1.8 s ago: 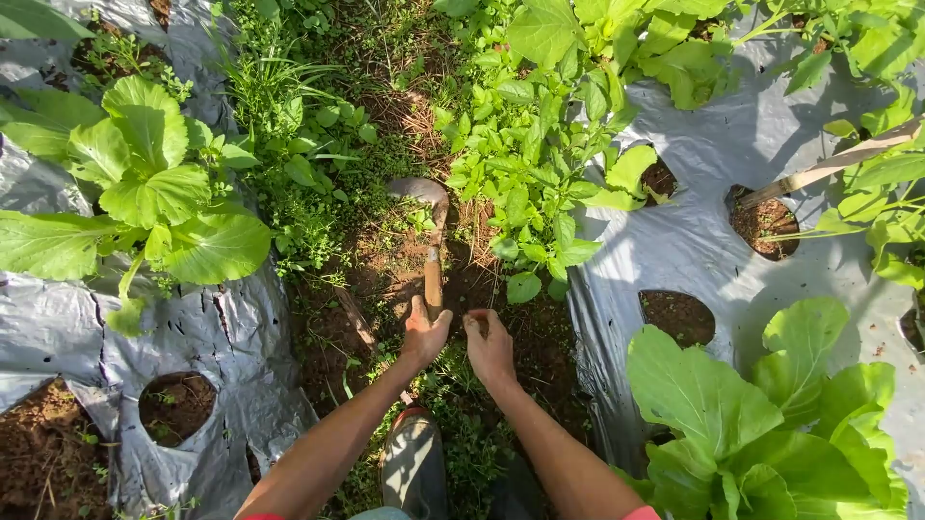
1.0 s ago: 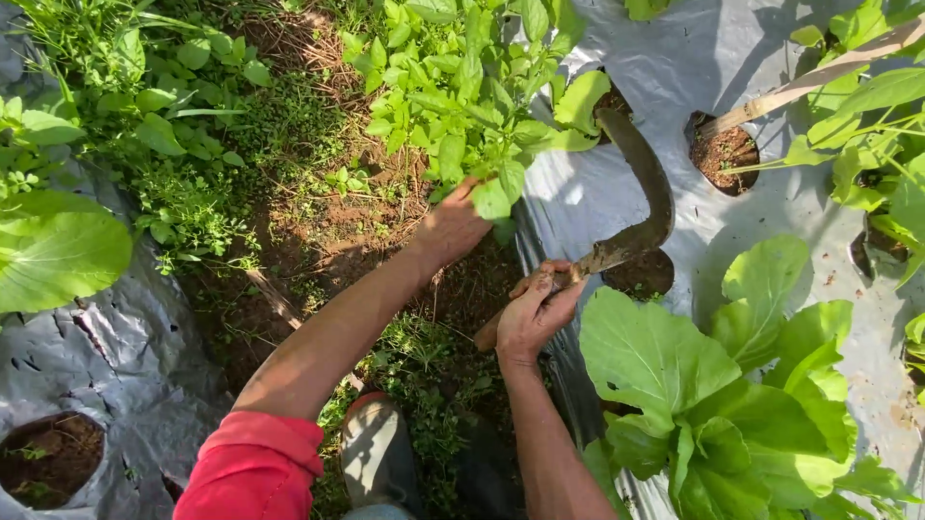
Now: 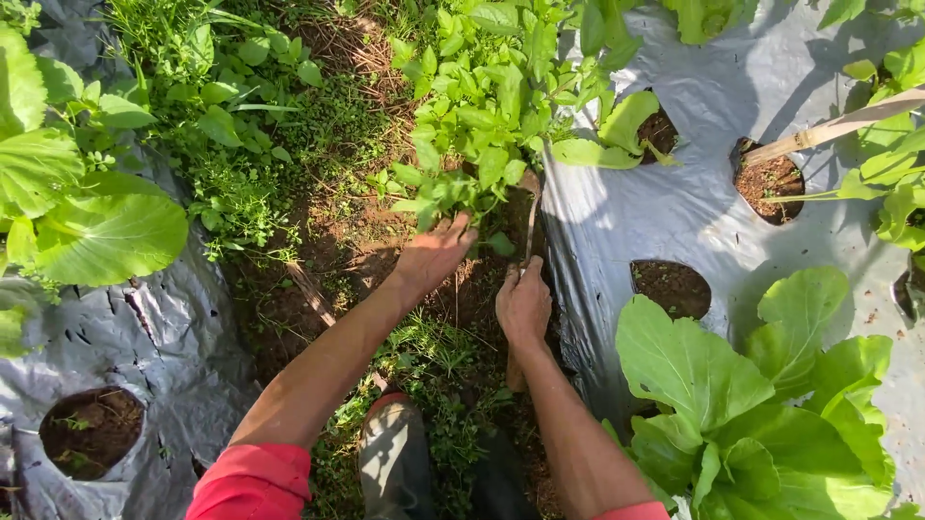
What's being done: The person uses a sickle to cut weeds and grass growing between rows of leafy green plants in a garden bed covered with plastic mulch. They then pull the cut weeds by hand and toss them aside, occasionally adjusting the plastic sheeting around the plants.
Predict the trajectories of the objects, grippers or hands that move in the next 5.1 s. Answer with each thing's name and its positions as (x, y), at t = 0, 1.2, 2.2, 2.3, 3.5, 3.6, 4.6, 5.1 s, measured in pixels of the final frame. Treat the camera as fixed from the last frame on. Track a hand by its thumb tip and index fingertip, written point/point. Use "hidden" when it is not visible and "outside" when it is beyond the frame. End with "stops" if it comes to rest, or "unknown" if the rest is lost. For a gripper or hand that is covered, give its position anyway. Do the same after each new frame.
sickle with wooden handle: (525, 267) (506, 300) (515, 319) (516, 322) (603, 195) (615, 177) (556, 177) (540, 154)
leafy weed sprig: (448, 195) (386, 258) (369, 228) (375, 252) (371, 297) (367, 295) (343, 272) (343, 272)
left hand: (446, 270)/(463, 246) (420, 293)/(424, 288) (449, 293)/(448, 271) (450, 330)/(453, 316) (419, 352)/(430, 330) (419, 331)/(425, 305) (493, 153)/(463, 128) (472, 158)/(478, 157)
right hand: (518, 273)/(540, 257) (499, 313)/(522, 302) (505, 329)/(524, 316) (509, 332)/(530, 320) (574, 199)/(592, 196) (584, 186)/(602, 186) (541, 197)/(538, 190) (532, 168)/(533, 158)

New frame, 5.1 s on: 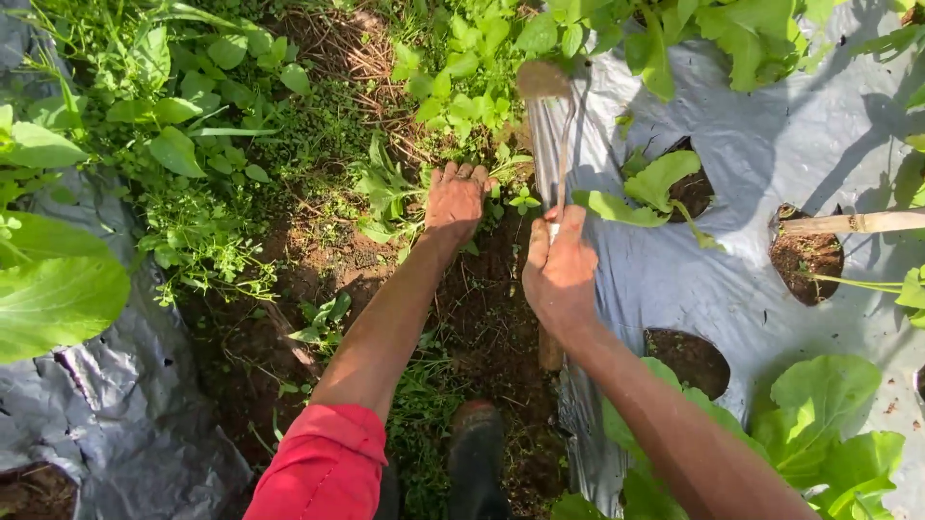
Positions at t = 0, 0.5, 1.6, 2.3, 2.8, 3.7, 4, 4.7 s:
sickle with wooden handle: (556, 214) (550, 250) (583, 216) (558, 233) (507, 241) (410, 229) (430, 256) (395, 265)
bunch of green weeds: (412, 191) (405, 203) (415, 247) (375, 179) (261, 305) (230, 339) stops
left hand: (476, 186)/(483, 184) (467, 210)/(465, 211) (482, 288)/(459, 290) (449, 176)/(444, 180) (289, 376)/(310, 339) (324, 398)/(287, 340) (323, 394)/(290, 337) (331, 401)/(293, 339)
right hand: (547, 229)/(549, 218) (536, 261)/(538, 256) (576, 232)/(576, 214) (549, 256)/(548, 245) (492, 237)/(483, 239) (411, 233)/(416, 237) (420, 256)/(413, 252) (380, 244)/(400, 237)

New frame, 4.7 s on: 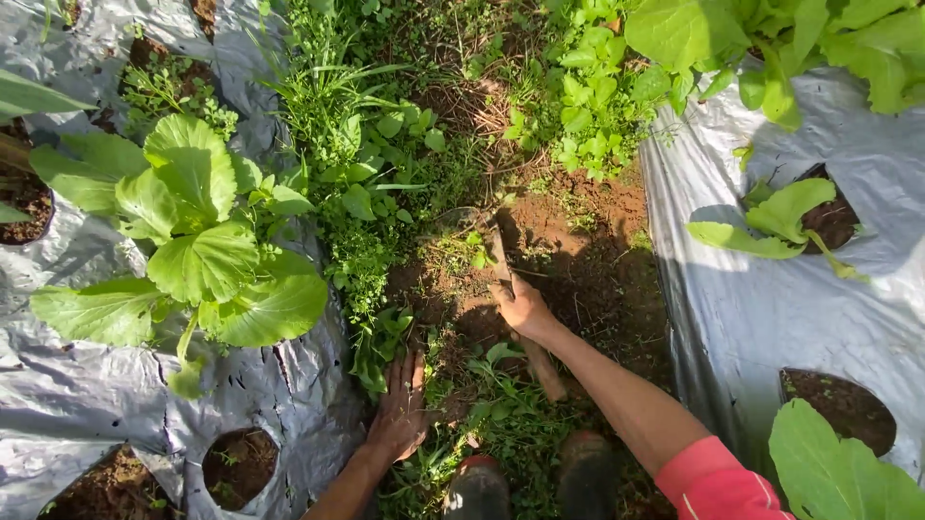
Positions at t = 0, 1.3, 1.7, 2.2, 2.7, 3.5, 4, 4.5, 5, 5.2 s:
sickle with wooden handle: (507, 289) (534, 302) (522, 240) (498, 261) (486, 196) (505, 210) (536, 238) (515, 279) (539, 174) (537, 192)
right hand: (496, 270)/(512, 264) (530, 309)/(533, 282) (515, 231)/(517, 238) (491, 258)/(504, 254) (484, 205)/(490, 204) (486, 222)/(490, 222) (531, 232)/(532, 227) (503, 272)/(516, 279) (526, 181)/(527, 184) (524, 195)/(525, 196)

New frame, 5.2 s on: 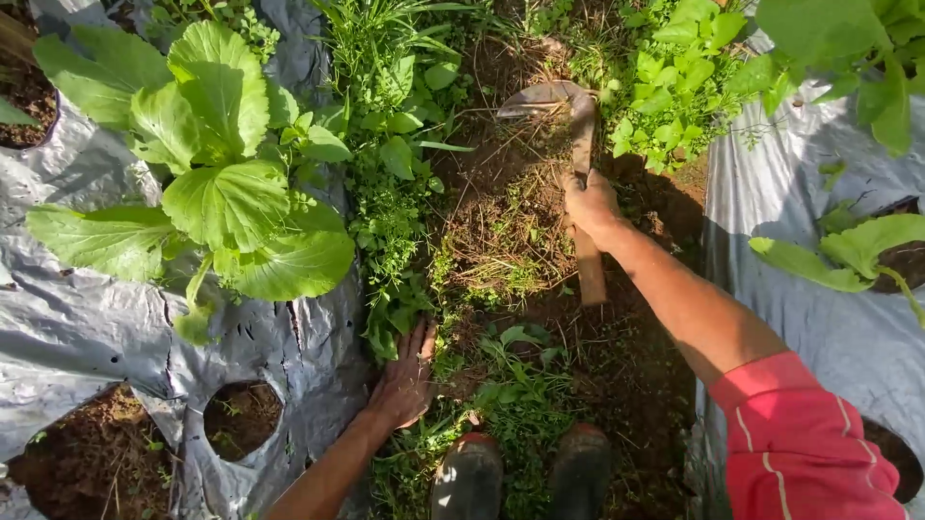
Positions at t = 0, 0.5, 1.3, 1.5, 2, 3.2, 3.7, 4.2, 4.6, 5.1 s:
sickle with wooden handle: (581, 181) (581, 246) (586, 238) (600, 168) (547, 222) (631, 186) (600, 218) (618, 243) (626, 258) (575, 327)
weathered wooden stick: hidden hidden hidden hidden hidden (438, 336) (440, 330) (437, 321) (437, 284) (358, 324)
left hand: (449, 378)/(434, 330) (441, 370)/(429, 324) (438, 379)/(430, 333) (441, 375)/(428, 329) (439, 379)/(427, 334) (451, 404)/(454, 357) (458, 381)/(431, 338) (446, 333)/(439, 333) (451, 288)/(442, 292) (459, 369)/(438, 348)
right hand: (567, 181)/(567, 183) (563, 247)/(577, 235) (576, 240)/(584, 226) (578, 176)/(568, 194) (539, 223)/(538, 232) (613, 193)/(626, 181) (575, 223)/(577, 240) (598, 251)/(598, 252) (612, 255)/(613, 249) (563, 322)/(570, 305)

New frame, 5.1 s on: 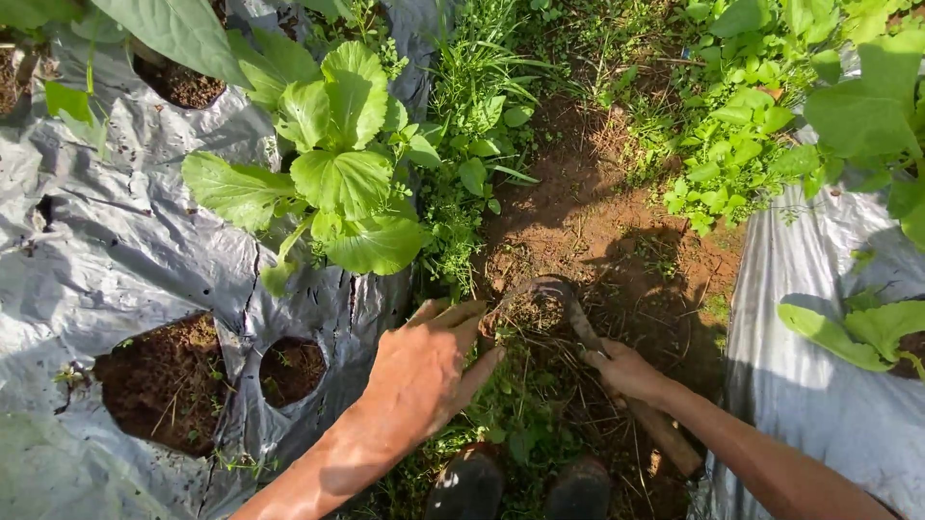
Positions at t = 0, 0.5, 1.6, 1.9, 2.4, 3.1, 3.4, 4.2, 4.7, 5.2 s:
sickle with wooden handle: (598, 351) (625, 313) (575, 332) (593, 302) (561, 282) (554, 277) stops
weathered wooden stick: (414, 298) (283, 321) (80, 264) (39, 274) stops
small weed with roots: hidden hidden hidden hidden hidden (400, 151) (419, 105) (412, 90) (379, 184) (401, 162)
left hand: (500, 351)/(482, 332) (304, 327)/(317, 309) outside (250, 250)/(252, 246) (302, 206)/(304, 154) (334, 185)/(323, 181) (327, 191)/(347, 166) (313, 181)/(281, 163) (320, 183)/(299, 166) (319, 185)/(307, 180)
right hand: (585, 347)/(593, 335) (622, 315)/(614, 326) (560, 335)/(564, 343) (577, 302)/(576, 302) (526, 288)/(536, 293) (377, 155)/(379, 166) (395, 125)/(395, 123) (392, 127)/(392, 114) (360, 206)/(362, 179) (378, 194)/(373, 174)

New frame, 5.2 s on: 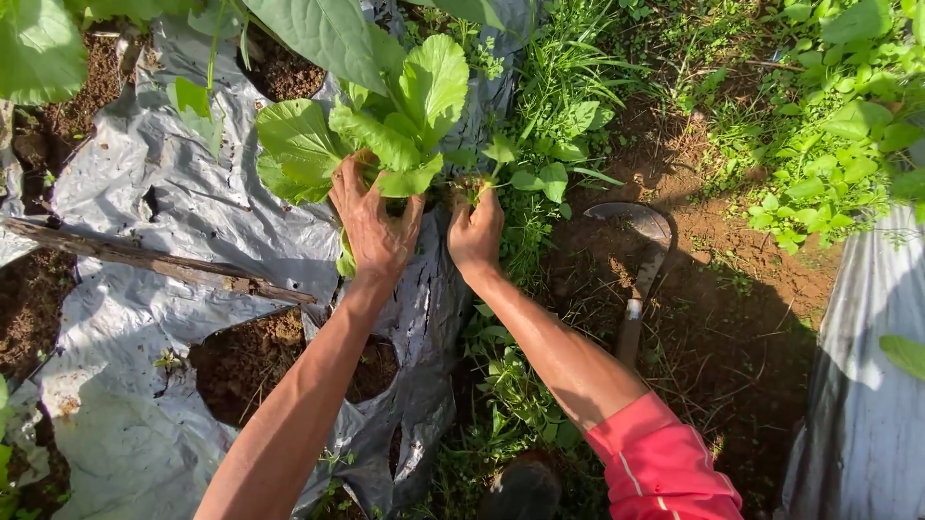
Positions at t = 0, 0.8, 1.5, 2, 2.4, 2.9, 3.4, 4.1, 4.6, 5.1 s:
small weed with roots: (488, 170) (481, 195) hidden hidden (495, 178) (497, 229) (499, 271) hidden hidden hidden
left hand: (415, 191)/(403, 186) (386, 184)/(388, 174) (359, 184)/(377, 172) (336, 186)/(356, 160) (340, 188)/(361, 159) (345, 187)/(361, 160) (351, 182)/(365, 152) (338, 194)/(344, 156) (400, 231)/(391, 223) (372, 179)/(377, 161)
right hand: (462, 201)/(459, 181) (415, 215)/(430, 184) (417, 220)/(439, 199) (412, 229)/(429, 210) (424, 224)/(436, 205) (425, 213)/(435, 204) (524, 311)/(514, 295) (399, 228)/(391, 183) (434, 222)/(424, 162) (434, 228)/(428, 165)

